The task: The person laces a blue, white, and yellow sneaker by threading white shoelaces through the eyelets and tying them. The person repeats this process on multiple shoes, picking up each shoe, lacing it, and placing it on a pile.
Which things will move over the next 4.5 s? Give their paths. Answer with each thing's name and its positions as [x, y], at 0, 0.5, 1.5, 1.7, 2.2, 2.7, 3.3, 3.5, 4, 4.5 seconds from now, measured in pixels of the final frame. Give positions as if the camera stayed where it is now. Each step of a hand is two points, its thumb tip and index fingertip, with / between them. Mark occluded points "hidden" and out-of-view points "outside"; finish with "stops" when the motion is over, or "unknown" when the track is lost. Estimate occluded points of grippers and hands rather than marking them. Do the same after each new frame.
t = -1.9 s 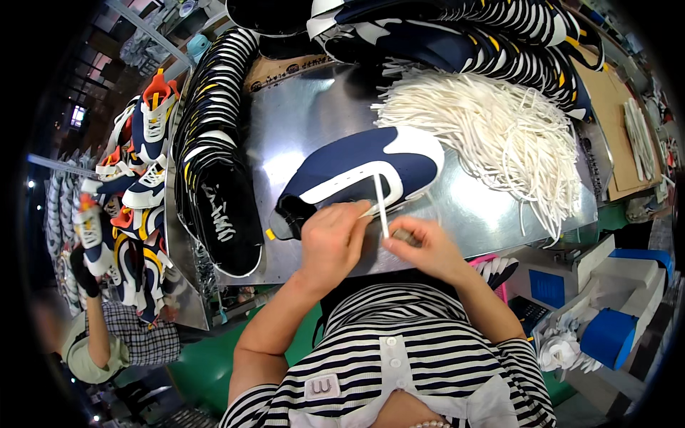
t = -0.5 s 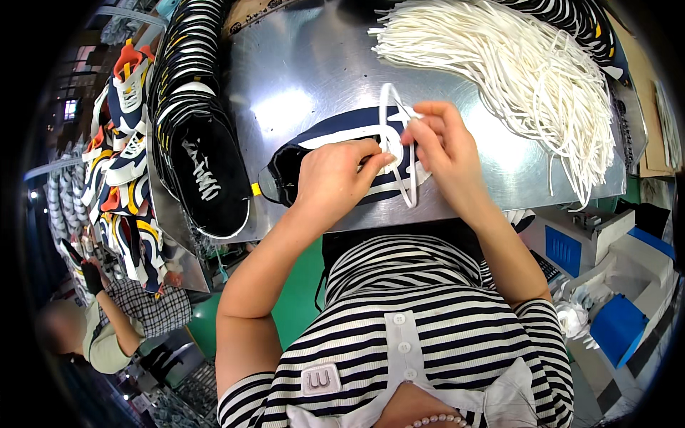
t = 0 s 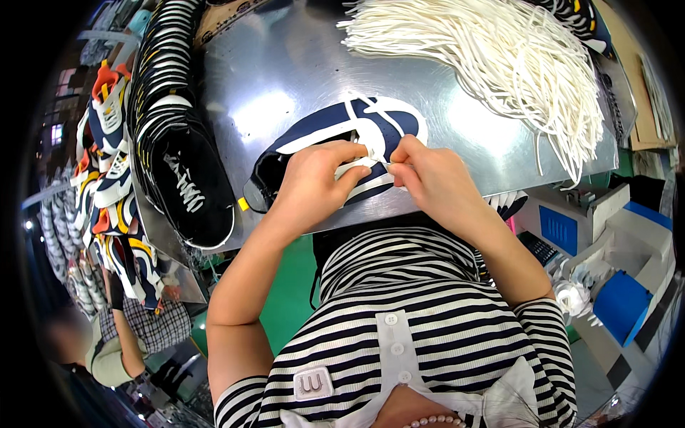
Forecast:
navy, white and yellow sneaker upper: [340, 150] [325, 158] [337, 151] [337, 138] [359, 133] [350, 142] [346, 152] [349, 155] [359, 154] [364, 156]
white shoelace: [375, 131] [382, 188] [385, 193] [375, 190] [388, 194] [402, 161] [397, 177] [398, 180] [399, 175] [401, 175]
small lacing awl: hidden [510, 136] [439, 129] [449, 132] [459, 127] [429, 137] [406, 151] [420, 159] [420, 161] [423, 167]
left hand: [370, 167]/[365, 155] [350, 202]/[359, 188] [353, 161]/[351, 156] [283, 150]/[280, 145] [313, 225]/[308, 220] [350, 157]/[342, 138] [374, 152]/[371, 147] [372, 155]/[369, 148] [379, 155]/[376, 146] [379, 152]/[383, 156]
right hand: [391, 167]/[399, 161] [468, 146]/[473, 132] [402, 138]/[419, 112] [410, 143]/[428, 115] [436, 127]/[457, 106] [398, 140]/[398, 128] [389, 160]/[400, 131] [400, 163]/[410, 142] [394, 169]/[411, 137] [399, 178]/[413, 150]

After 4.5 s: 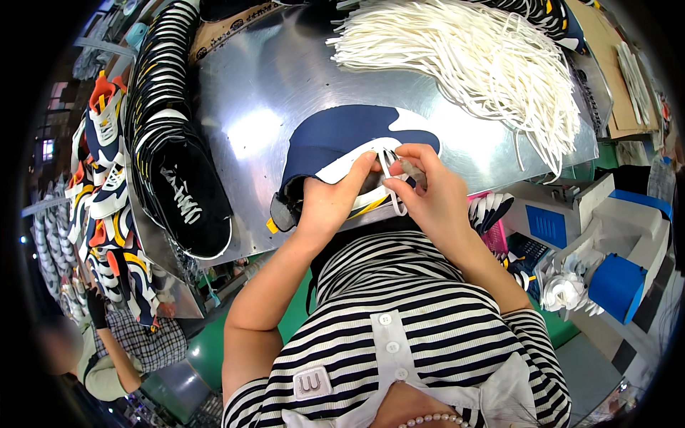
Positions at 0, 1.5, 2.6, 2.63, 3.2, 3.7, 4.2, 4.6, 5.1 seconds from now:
navy, white and yellow sneaker upper: [356, 163] [348, 158] [342, 159] [343, 159] [346, 159] [354, 162] [358, 167] stops
white shoelace: [392, 179] [385, 182] [369, 162] [370, 163] [373, 160] [383, 164] [397, 176] [388, 167] [383, 167]
small lacing awl: [411, 170] hidden hidden hidden [383, 182] [393, 188] [412, 196] [397, 196] [389, 192]
left hand: [370, 158]/[373, 162] [364, 159]/[366, 166] [354, 191]/[337, 187] [355, 190]/[336, 183] [360, 190]/[337, 175] [373, 194]/[356, 179] [361, 198]/[369, 186] [363, 191]/[367, 183] [369, 200]/[362, 187]
right hand: [389, 181]/[401, 154] [407, 136]/[404, 128] [389, 172]/[387, 156] [387, 183]/[385, 165] [381, 190]/[388, 175] [392, 194]/[397, 178] [414, 202]/[413, 189] [404, 199]/[405, 190] [387, 196]/[396, 186]

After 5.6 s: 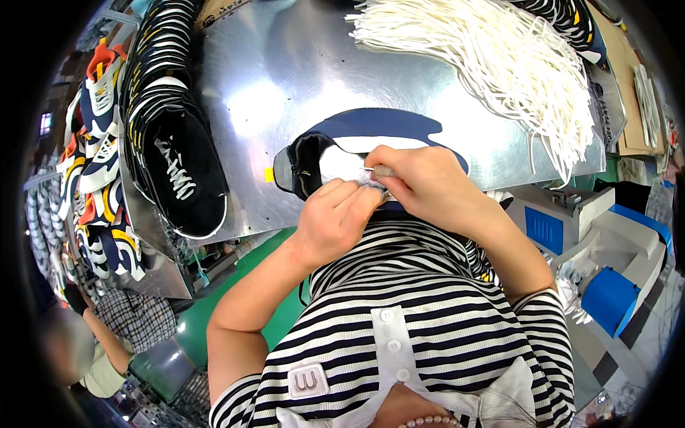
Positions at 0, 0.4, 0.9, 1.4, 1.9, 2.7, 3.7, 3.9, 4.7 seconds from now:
navy, white and yellow sneaker upper: [369, 158] [356, 161] [340, 162] [352, 157] [354, 153] [344, 118] [342, 122] [345, 127] [351, 130]
white shoelace: [375, 180] [401, 181] [382, 177] [379, 183] [389, 166] [375, 126] [378, 129] [376, 122] [386, 131]
small lacing awl: [381, 170] [409, 135] [387, 130] [382, 160] [435, 162] [445, 206] [422, 166] [415, 123] [409, 160]
left hand: [374, 200]/[373, 193] [372, 203]/[366, 186] [362, 162]/[336, 139] [363, 168]/[347, 149] [347, 152]/[331, 131] [359, 152]/[349, 143] [358, 154]/[355, 132] [366, 157]/[360, 139] [378, 158]/[363, 149]
right hand: [385, 178]/[382, 165] [409, 139]/[401, 119] [370, 143]/[369, 137] [384, 166]/[390, 155] [418, 165]/[430, 155] [420, 206]/[416, 195] [395, 179]/[396, 169] [385, 127]/[385, 117] [405, 165]/[412, 161]

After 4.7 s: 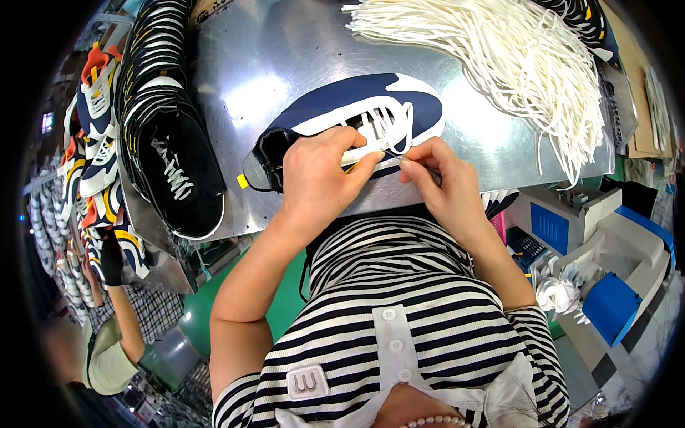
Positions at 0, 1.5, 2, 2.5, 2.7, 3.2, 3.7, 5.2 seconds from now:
navy, white and yellow sneaker upper: [348, 128] [325, 170] [325, 160] [325, 158] [328, 157] [336, 154] [334, 157] [346, 149]
white shoelace: [385, 128] [360, 177] [364, 172] [352, 178] [343, 183] [361, 166] [351, 163] [374, 147]
small lacing awl: [409, 159] [379, 138] [394, 154] [347, 146] [338, 145] [381, 142] [386, 159] [395, 165]
left hand: [377, 157]/[360, 148] [342, 168]/[310, 134] [349, 162]/[323, 143] [337, 167]/[331, 149] [329, 164]/[324, 145] [339, 156]/[309, 122] [345, 165]/[325, 120] [366, 176]/[346, 166]
right hand: [405, 165]/[412, 160] [359, 155]/[356, 150] [377, 156]/[380, 145] [359, 159]/[359, 139] [345, 156]/[342, 132] [373, 147]/[370, 135] [370, 155]/[363, 142] [376, 175]/[383, 158]

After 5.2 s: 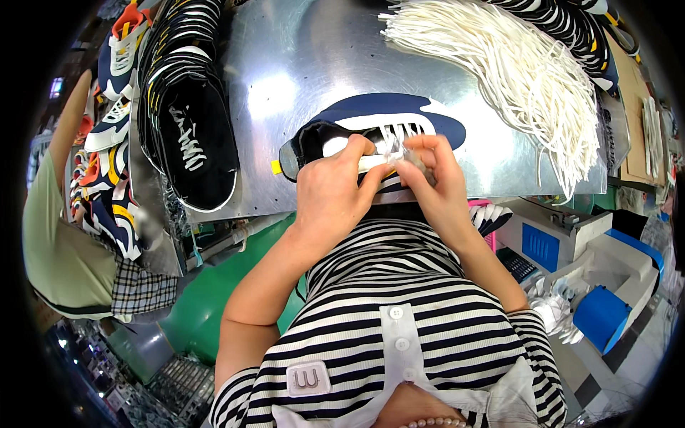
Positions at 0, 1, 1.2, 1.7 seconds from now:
white shoelace: [398, 141] [410, 154] [407, 151] [400, 148]
small lacing awl: [415, 159] [449, 128] [439, 131] [429, 132]
left hand: [387, 167]/[369, 155] [377, 198]/[372, 185] [381, 191]/[376, 173] [346, 227]/[336, 201]
right hand: [398, 166]/[404, 152] [431, 126]/[438, 119] [426, 137]/[433, 128] [424, 137]/[427, 133]

